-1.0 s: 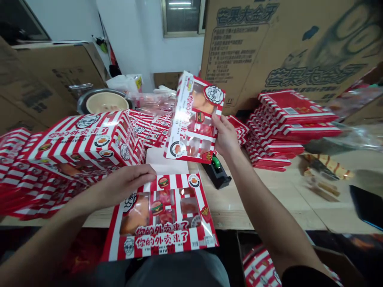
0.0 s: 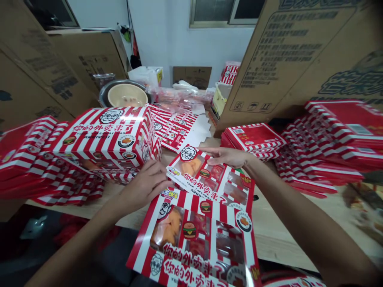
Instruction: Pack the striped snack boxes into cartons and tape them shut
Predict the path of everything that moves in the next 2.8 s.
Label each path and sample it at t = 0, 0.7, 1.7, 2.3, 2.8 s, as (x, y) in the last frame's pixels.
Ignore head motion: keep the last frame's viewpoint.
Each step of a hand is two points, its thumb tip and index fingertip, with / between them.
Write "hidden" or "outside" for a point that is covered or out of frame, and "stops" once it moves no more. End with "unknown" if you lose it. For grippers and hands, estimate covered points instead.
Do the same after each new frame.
red-and-white striped carton: (194, 239) (199, 228) (196, 230) (204, 232) (190, 210)
striped snack box with window: (212, 177) (214, 174) (200, 182) (202, 183) (208, 171)
left hand: (169, 182)/(169, 186) (165, 172)/(166, 177) (158, 176)/(157, 187) (162, 250)/(172, 230) (189, 250)/(192, 224)
right hand: (208, 163)/(194, 150) (209, 160)/(198, 148) (191, 179)/(175, 163) (195, 182)/(188, 178) (210, 173)/(202, 166)

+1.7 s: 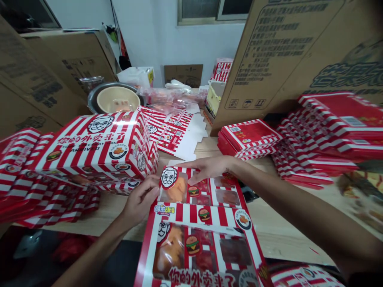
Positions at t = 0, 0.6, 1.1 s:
red-and-white striped carton: (200, 243) (209, 244) (192, 220)
striped snack box with window: (200, 188) (203, 189) (207, 176)
left hand: (155, 186)/(155, 199) (165, 270)/(175, 245) (194, 266)/(195, 236)
right hand: (191, 187)/(173, 170) (196, 189)/(188, 184) (210, 179)/(202, 170)

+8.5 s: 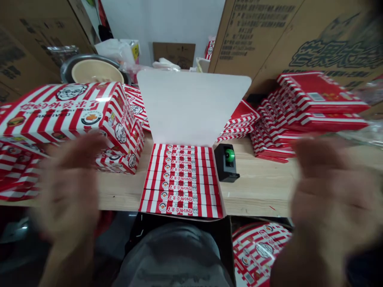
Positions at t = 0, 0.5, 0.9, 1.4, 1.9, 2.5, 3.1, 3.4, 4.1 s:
red-and-white striped carton: (181, 177) (178, 178) (181, 187) (180, 185) (181, 178) (180, 184) (185, 182) (187, 180) (180, 178)

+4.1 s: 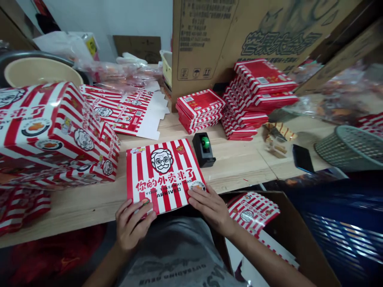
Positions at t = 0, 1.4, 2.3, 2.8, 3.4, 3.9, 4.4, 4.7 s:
red-and-white striped carton: (165, 175) (156, 155) (167, 150) hidden hidden hidden hidden hidden
red-and-white striped carton: (129, 112) (129, 112) (129, 112) (129, 112) (129, 112) (120, 91) (90, 34) (83, 3)
left hand: (152, 210)/(154, 213) (149, 186)/(151, 183) (147, 179)/(118, 161) unknown
right hand: (197, 206)/(186, 199) (167, 178)/(168, 189) (187, 157)/(190, 149) unknown

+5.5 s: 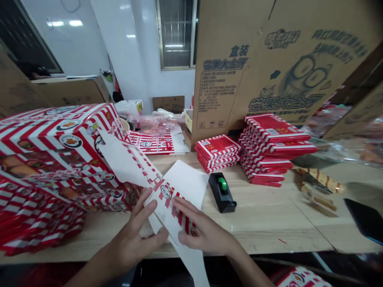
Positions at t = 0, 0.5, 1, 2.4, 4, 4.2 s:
red-and-white striped carton: (165, 195) (158, 212) (176, 217) (180, 208) (175, 222) (179, 232)
left hand: (157, 226)/(151, 208) (137, 264)/(156, 262) (169, 214)/(163, 221) (158, 189)/(159, 181) unknown
right hand: (182, 239)/(173, 203) (197, 196)/(190, 184) (218, 212)/(224, 187) (203, 194)/(199, 190) (228, 194)/(222, 180) (216, 204)/(216, 189)

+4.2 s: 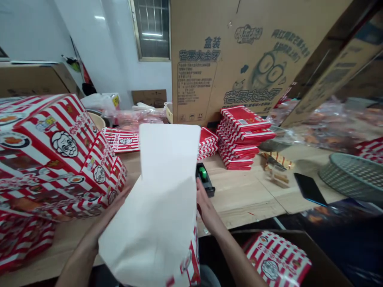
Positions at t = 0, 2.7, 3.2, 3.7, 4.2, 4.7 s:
red-and-white striped carton: (159, 223) (156, 179) (152, 181) (158, 186) (167, 192) (161, 191)
bunch of striped snack boxes: (247, 125) (251, 193) (281, 141) (160, 185) (166, 185) (170, 180)
left hand: (128, 199)/(131, 187) (250, 161)/(247, 158) (141, 160)/(128, 150) unknown

